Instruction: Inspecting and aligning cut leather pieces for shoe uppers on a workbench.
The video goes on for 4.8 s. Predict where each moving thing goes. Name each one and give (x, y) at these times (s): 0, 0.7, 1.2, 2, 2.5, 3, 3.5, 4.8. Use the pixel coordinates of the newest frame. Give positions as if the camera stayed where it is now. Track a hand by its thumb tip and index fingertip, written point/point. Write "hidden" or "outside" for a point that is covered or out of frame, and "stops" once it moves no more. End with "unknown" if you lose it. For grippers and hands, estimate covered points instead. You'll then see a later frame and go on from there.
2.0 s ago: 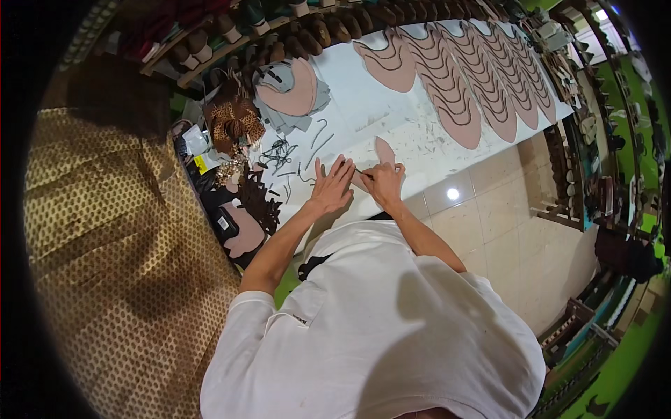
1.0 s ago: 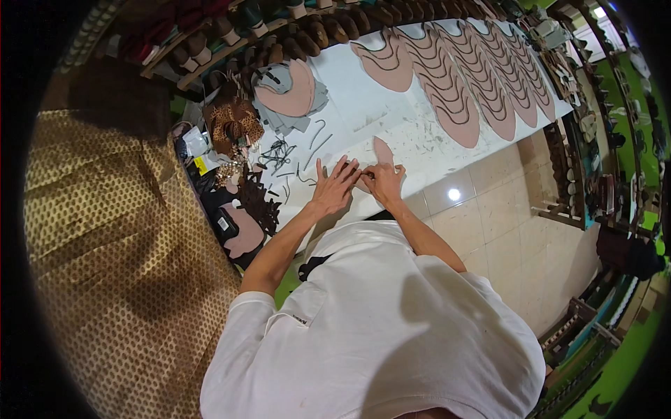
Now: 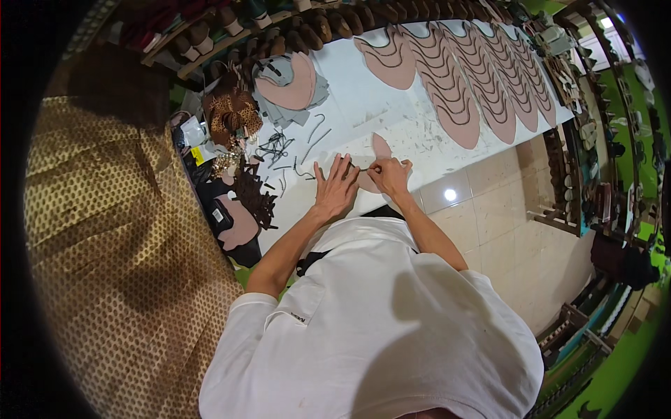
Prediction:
right hand: (370, 171)/(371, 171) (371, 169)/(374, 170) (374, 166)/(377, 166) (378, 163)/(380, 162) (379, 161)/(382, 160) (379, 159)/(382, 159) (380, 156)/(383, 153) (378, 151)/(379, 147)

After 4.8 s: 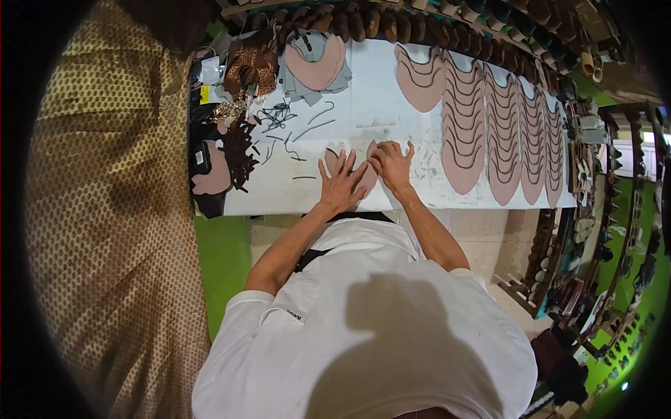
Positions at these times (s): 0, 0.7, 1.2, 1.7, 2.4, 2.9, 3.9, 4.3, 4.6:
right hand: (372, 159)/(374, 156) (371, 157)/(372, 153) (370, 156)/(370, 153) (378, 148)/(383, 144) (371, 152)/(375, 150) (370, 152)/(378, 146) (380, 154)/(383, 149) (328, 169)/(327, 162) (323, 153)/(322, 149)

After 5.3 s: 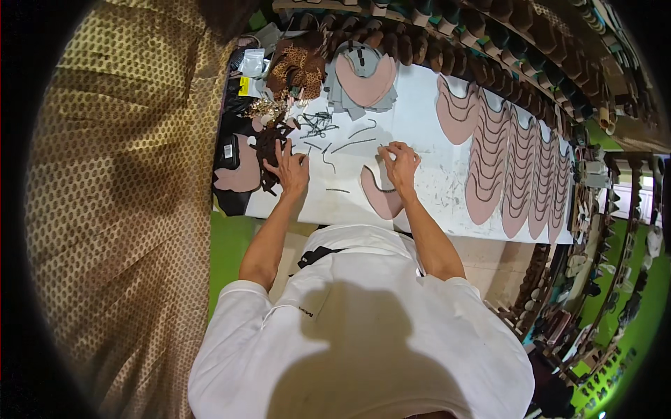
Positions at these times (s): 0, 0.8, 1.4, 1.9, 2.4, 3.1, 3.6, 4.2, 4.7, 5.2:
short thin dark trim strip: (309, 151) (337, 151) (388, 154) (404, 169) stops
left hand: (308, 159)/(305, 159) (328, 152)/(329, 152) (380, 158)/(379, 151) (398, 190)/(397, 178) stops
right hand: (379, 153)/(384, 148) (346, 155)/(348, 146) (397, 158)/(398, 155) (412, 167)/(412, 164) (407, 167)/(404, 164) (405, 170)/(401, 169) (404, 171)/(400, 170) (407, 168)/(404, 164) stops

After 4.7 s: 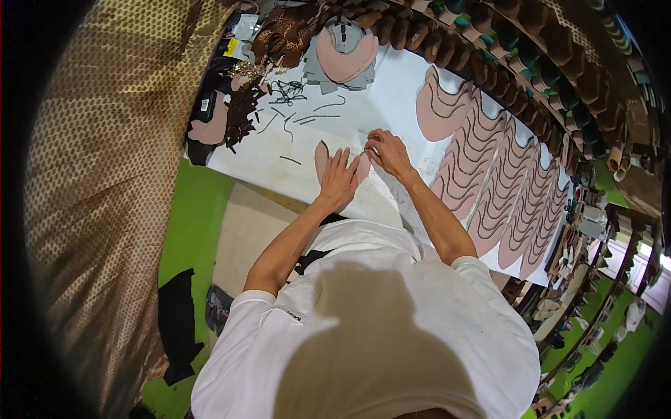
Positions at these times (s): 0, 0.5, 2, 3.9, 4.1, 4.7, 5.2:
left hand: (354, 176)/(358, 156) (354, 176)/(360, 154) (354, 177)/(360, 154) (328, 187)/(332, 167) (329, 186)/(333, 166) (320, 170)/(325, 150) (323, 169)/(331, 151)
right hand: (370, 150)/(369, 148) (369, 152)/(370, 149) (371, 150)/(369, 145) (352, 189)/(348, 170) (348, 189)/(344, 171) (330, 184)/(329, 165) (325, 178)/(330, 159)

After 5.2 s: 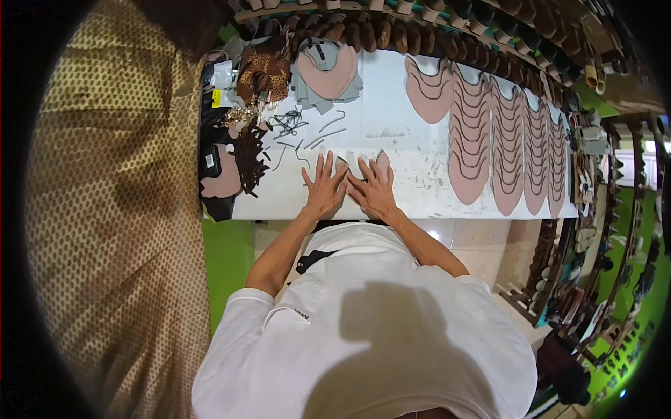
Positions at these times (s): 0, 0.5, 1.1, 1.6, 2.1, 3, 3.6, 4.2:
pink U-shaped leather piece: (360, 190) (360, 188) (364, 191) (383, 181) (421, 138) (434, 115) (429, 119) (429, 119)
long thin dark trim strip: hidden hidden (364, 179) (383, 170) (423, 127) (429, 117) (432, 110) (432, 110)
short thin dark trim strip: (380, 154) (381, 154) (383, 155) (402, 146) hidden hidden hidden hidden
left hand: (346, 184)/(347, 165) (342, 180)/(343, 158) (345, 183)/(335, 173) (361, 165)/(356, 164) (401, 120)/(395, 120) (378, 112)/(372, 106) (317, 94)/(309, 97) (321, 74)/(321, 84)
right hand: (351, 191)/(350, 172) (349, 180)/(351, 164) (382, 176)/(394, 168) (408, 165)/(410, 166) (446, 127)/(449, 127) (417, 103)/(419, 96) (352, 107)/(352, 99) (335, 91)/(339, 83)

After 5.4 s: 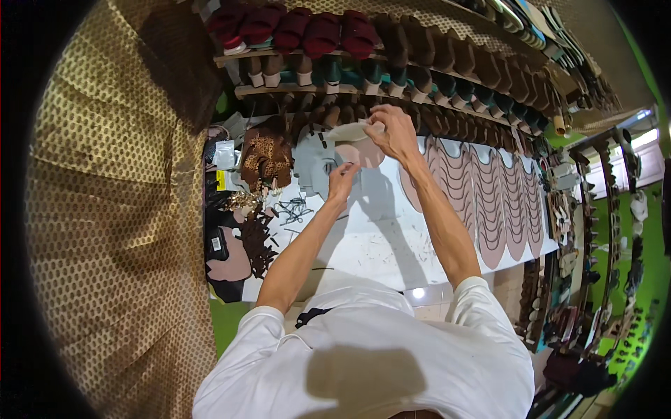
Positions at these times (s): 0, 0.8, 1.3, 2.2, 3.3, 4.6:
pink U-shaped leather piece: (351, 132) (362, 179) (397, 140) (373, 266) stops
pink U-shaped leather piece: (363, 156) (364, 218) stops
thin dark trim strip: hidden hidden hidden (311, 223) (333, 259) (346, 244)
left hand: (360, 165)/(358, 168) (357, 242)/(357, 231) (345, 229)/(344, 219) (311, 230)/(307, 224) (325, 257)/(327, 252) (340, 254)/(342, 245)
right hand: (370, 131)/(375, 126) (374, 166)/(374, 163) (398, 167)/(400, 159) (381, 292)/(383, 286) (341, 268)/(344, 264) (353, 250)/(355, 247)

